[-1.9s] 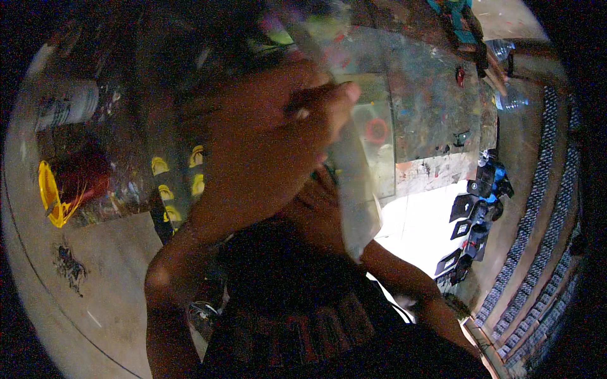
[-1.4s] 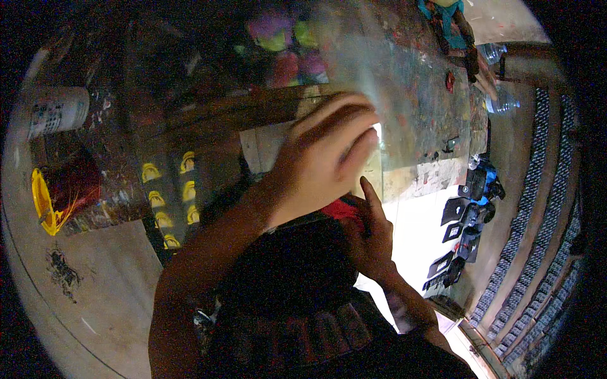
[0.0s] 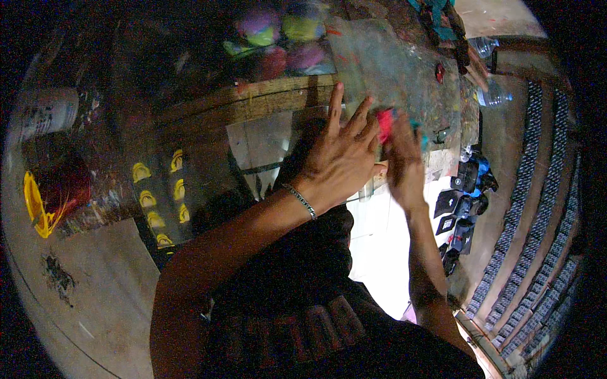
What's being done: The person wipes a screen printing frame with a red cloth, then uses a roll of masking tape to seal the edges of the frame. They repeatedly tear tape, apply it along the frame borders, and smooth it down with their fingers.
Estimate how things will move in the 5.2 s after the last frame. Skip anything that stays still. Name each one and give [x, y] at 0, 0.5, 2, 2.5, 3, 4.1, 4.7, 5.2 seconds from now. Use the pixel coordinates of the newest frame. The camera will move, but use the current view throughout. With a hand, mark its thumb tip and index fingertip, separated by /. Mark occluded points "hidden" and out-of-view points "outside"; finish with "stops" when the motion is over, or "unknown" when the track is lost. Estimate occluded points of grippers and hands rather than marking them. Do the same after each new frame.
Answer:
translucent plastic sheet: [389, 90] [382, 110] [291, 121] [291, 121] [291, 121] hidden hidden hidden
red and teal rag: [390, 126] [453, 152] [239, 165] [449, 118] hidden hidden hidden hidden
wooden screen printing frame: hidden hidden hidden hidden outside [219, 71] [214, 75] [218, 77]
left hand: [379, 173]/[369, 133] [298, 199]/[281, 165] unknown
right hand: [394, 149]/[395, 117] [455, 158]/[455, 147] [272, 193]/[247, 174] [465, 106]/[450, 98] outside [426, 63]/[428, 65] [435, 125]/[435, 127] [442, 126]/[441, 124]

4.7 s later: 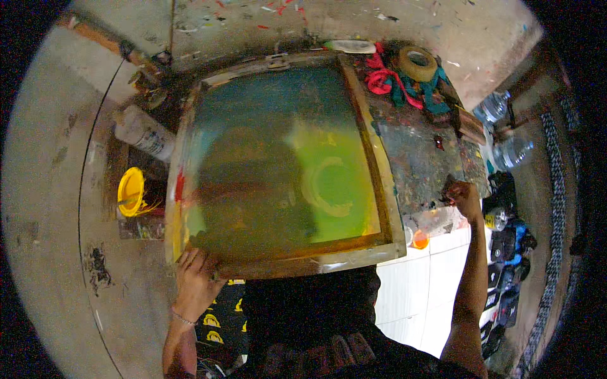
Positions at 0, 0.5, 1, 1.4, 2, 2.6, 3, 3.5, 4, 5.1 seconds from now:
wooden screen printing frame: [280, 161] [282, 163] [283, 164] [285, 164] [286, 165] [286, 162] [283, 160] [283, 160] [275, 172] [276, 175]
left hand: [223, 279]/[214, 258] [232, 274]/[228, 258] [233, 276]/[231, 259] [236, 274]/[234, 259] [240, 275]/[236, 258] [253, 256]/[246, 229] [408, 179]/[408, 159] [425, 193]/[426, 159] [282, 275]/[265, 247] [254, 284]/[246, 265]

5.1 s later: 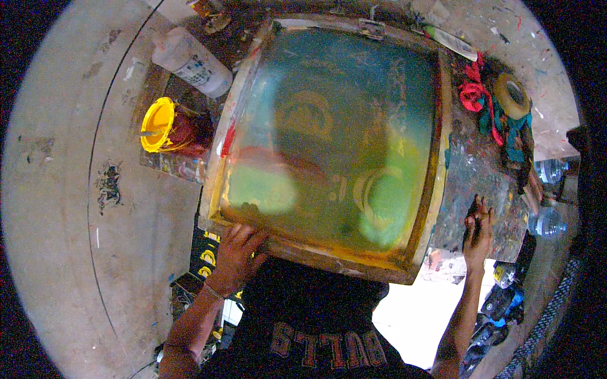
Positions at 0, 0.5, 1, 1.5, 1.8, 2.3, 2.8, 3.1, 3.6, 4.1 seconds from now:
wooden screen printing frame: [327, 142] [331, 141] [342, 135] [341, 135] [340, 136] [341, 135] [341, 136] [334, 132] [340, 132] [340, 133]
left hand: [266, 254]/[265, 234] [268, 254]/[266, 232] [276, 252]/[275, 230] [277, 253]/[277, 230] [277, 252]/[276, 230] [278, 251]/[275, 231] [271, 252]/[268, 231] [241, 261]/[229, 224] [266, 252]/[260, 230] [270, 245]/[269, 225]

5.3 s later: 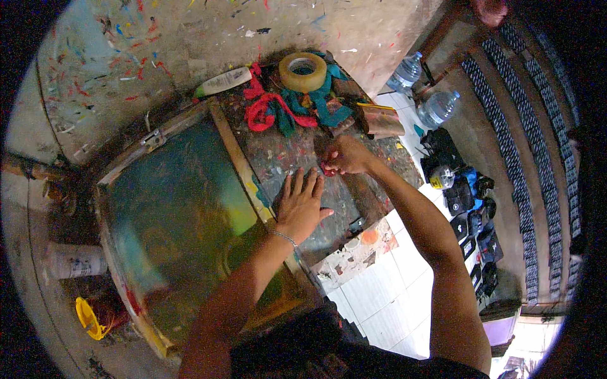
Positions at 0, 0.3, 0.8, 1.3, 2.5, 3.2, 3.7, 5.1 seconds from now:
left hand: [331, 210]/[319, 176] [332, 212]/[320, 178] [333, 212]/[321, 178] [333, 211]/[321, 178] [342, 227]/[343, 208] [346, 235]/[347, 215] [347, 237]/[347, 222] [351, 244]/[355, 225]
right hand: [327, 167]/[331, 166] [327, 166]/[331, 166] [327, 165]/[330, 168] [329, 165]/[331, 168] [340, 174]/[346, 170] [359, 224]/[359, 213] [355, 217]/[354, 212] [355, 211]/[355, 200]

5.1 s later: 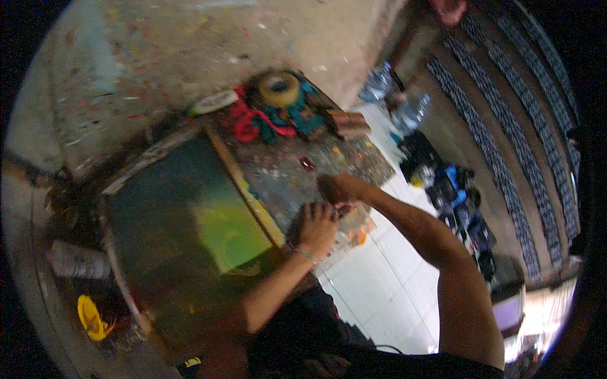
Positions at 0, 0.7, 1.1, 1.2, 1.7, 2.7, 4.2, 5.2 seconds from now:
wooden screen printing frame: [194, 244] [194, 232] [193, 235] [193, 233] [195, 242] [228, 209] stops
small red cloth: [246, 128] [246, 128] [247, 128] [241, 132] [248, 129] [393, 148] [386, 157] [387, 171]
wooden squeegee with yellow ink: [348, 124] [348, 124] [348, 124] [348, 124] [348, 124] [350, 125] [367, 173] [367, 172]
left hand: [336, 233]/[337, 216] [194, 330]/[186, 320] [187, 339]/[181, 329] [193, 340]/[179, 328] [190, 334]/[185, 328] [332, 129]/[324, 137] [371, 147]/[360, 146] [371, 148]/[361, 148]
right hand: [336, 205]/[336, 196] [351, 169]/[351, 165] [258, 141]/[255, 126] [248, 135]/[242, 119] [294, 126]/[293, 123] [392, 150]/[390, 142] [387, 161]/[383, 155] [388, 172]/[387, 169]

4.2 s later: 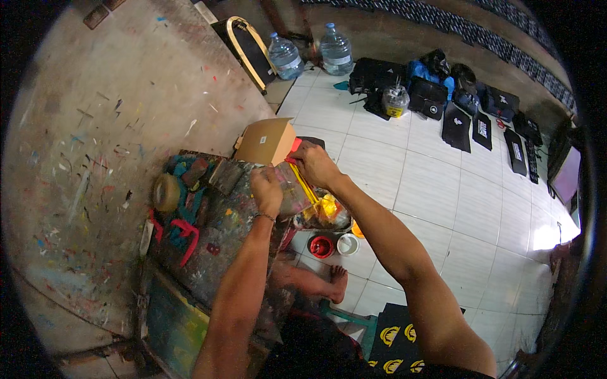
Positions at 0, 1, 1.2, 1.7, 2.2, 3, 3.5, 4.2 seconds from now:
small red cloth: [293, 158] [306, 172] [307, 170] [312, 188] [295, 159] [349, 152] [308, 159] [319, 192]
left hand: [270, 164]/[265, 169] [271, 165]/[267, 171] [271, 165]/[267, 172] [272, 164]/[268, 171] [271, 165]/[268, 170] [302, 199]/[297, 193] [309, 215]/[289, 186] [307, 215]/[285, 181]
right hand: [298, 162]/[290, 157] [308, 172]/[306, 168] [306, 173]/[307, 169] [313, 189]/[309, 183] [295, 162]/[292, 160] [349, 148]/[346, 145] [312, 157]/[307, 153] [325, 188]/[319, 184]

